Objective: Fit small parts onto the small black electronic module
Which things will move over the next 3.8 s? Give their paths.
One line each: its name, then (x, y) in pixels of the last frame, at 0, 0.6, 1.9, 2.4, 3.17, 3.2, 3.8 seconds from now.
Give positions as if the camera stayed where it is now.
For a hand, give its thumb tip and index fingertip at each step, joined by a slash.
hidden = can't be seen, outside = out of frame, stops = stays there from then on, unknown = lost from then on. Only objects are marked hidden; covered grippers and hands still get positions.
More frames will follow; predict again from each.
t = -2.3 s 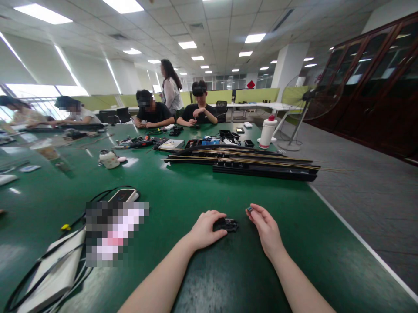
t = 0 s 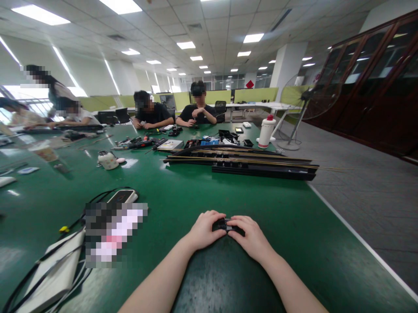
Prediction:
left hand: (225, 232)/(226, 217) (225, 233)/(226, 218) (223, 224)/(226, 215) (223, 223)/(225, 215) (224, 233)/(226, 215) stops
right hand: (230, 232)/(226, 225) (232, 233)/(228, 218) (235, 226)/(230, 215) (235, 224)/(231, 216) (232, 231)/(228, 224) (232, 231)/(229, 224) (235, 225)/(232, 218)

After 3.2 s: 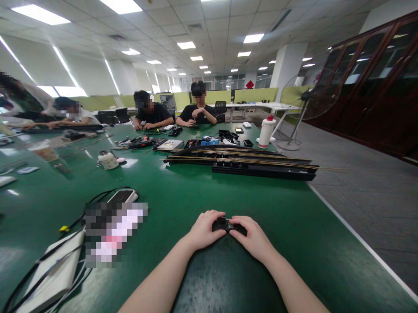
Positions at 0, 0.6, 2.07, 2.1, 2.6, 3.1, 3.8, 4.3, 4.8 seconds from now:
tiny gray metal part: (230, 224) (231, 221) (247, 210) (247, 210) (247, 210) (247, 210) (233, 218) (229, 222) (229, 226)
right hand: (232, 231)/(228, 224) (235, 225)/(232, 218) (249, 212)/(249, 207) (249, 212)/(249, 207) (250, 212)/(250, 207) (250, 212)/(249, 207) (235, 223)/(234, 216) (232, 230)/(227, 224) (232, 230)/(226, 223)

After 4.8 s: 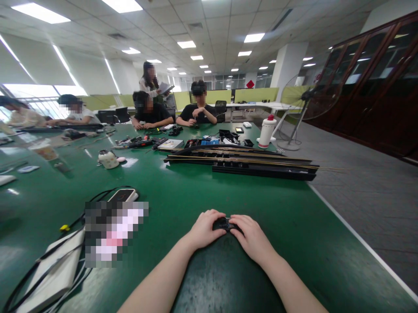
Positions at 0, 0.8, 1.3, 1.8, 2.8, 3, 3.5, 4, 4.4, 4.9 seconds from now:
left hand: (224, 232)/(226, 218) (224, 233)/(226, 218) (224, 232)/(226, 217) (222, 226)/(226, 213) (221, 222)/(225, 213) (220, 222)/(225, 213) (221, 222)/(226, 214) (221, 222)/(226, 213) (221, 225)/(226, 213) (223, 228)/(226, 213)

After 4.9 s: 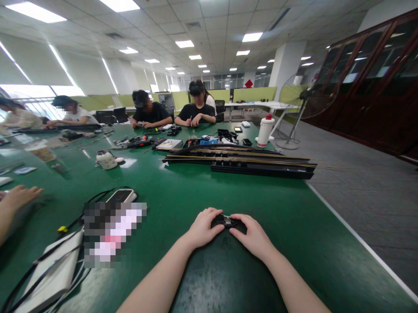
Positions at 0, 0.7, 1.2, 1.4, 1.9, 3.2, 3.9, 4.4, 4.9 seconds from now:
tiny gray metal part: (228, 222) (228, 221) (234, 216) (237, 213) (243, 210) (245, 209) (244, 208) (235, 214) (228, 219)
right hand: (232, 229)/(230, 217) (231, 228)/(228, 222) (235, 220)/(234, 215) (237, 218)/(238, 213) (243, 212)/(244, 207) (248, 210)/(247, 206) (247, 210)/(246, 205) (236, 219)/(235, 211) (232, 225)/(229, 218)

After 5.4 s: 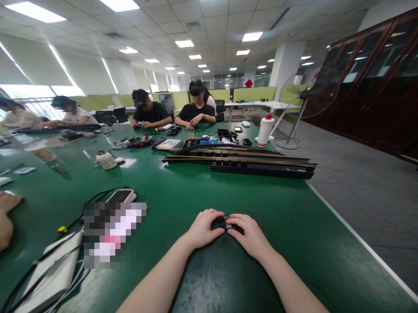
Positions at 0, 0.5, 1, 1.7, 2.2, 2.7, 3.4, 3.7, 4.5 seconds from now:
tiny gray metal part: (228, 226) (228, 222) (228, 220) (227, 218) (227, 218) (227, 220) (227, 223) (228, 222) (232, 218)
left hand: (223, 231)/(225, 217) (222, 227)/(225, 214) (219, 223)/(224, 213) unknown
right hand: (230, 230)/(225, 223) (233, 230)/(228, 215) (232, 226)/(229, 215) (233, 225)/(230, 216) (233, 224)/(230, 216) (232, 226)/(230, 217) (229, 232)/(226, 222) (230, 231)/(228, 224) (234, 223)/(234, 217)

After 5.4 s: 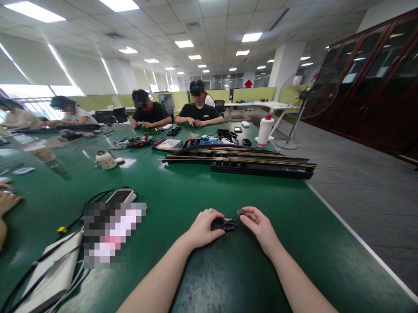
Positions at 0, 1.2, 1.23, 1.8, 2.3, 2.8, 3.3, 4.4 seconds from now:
tiny gray metal part: (240, 211) (243, 209) (243, 209) (244, 209) (243, 209) (237, 213) (227, 225) (227, 221)
left hand: (222, 233)/(225, 219) (223, 234)/(225, 218) (223, 233)/(225, 218) (223, 233)/(225, 218) (223, 233)/(225, 218) (223, 234)/(225, 218) (223, 232)/(225, 218) (219, 223)/(224, 214)
right hand: (241, 216)/(241, 211) (245, 213)/(245, 207) (245, 213)/(245, 207) (245, 213)/(245, 207) (244, 212)/(244, 208) (236, 219)/(237, 212) (228, 232)/(225, 224) (232, 228)/(228, 216)

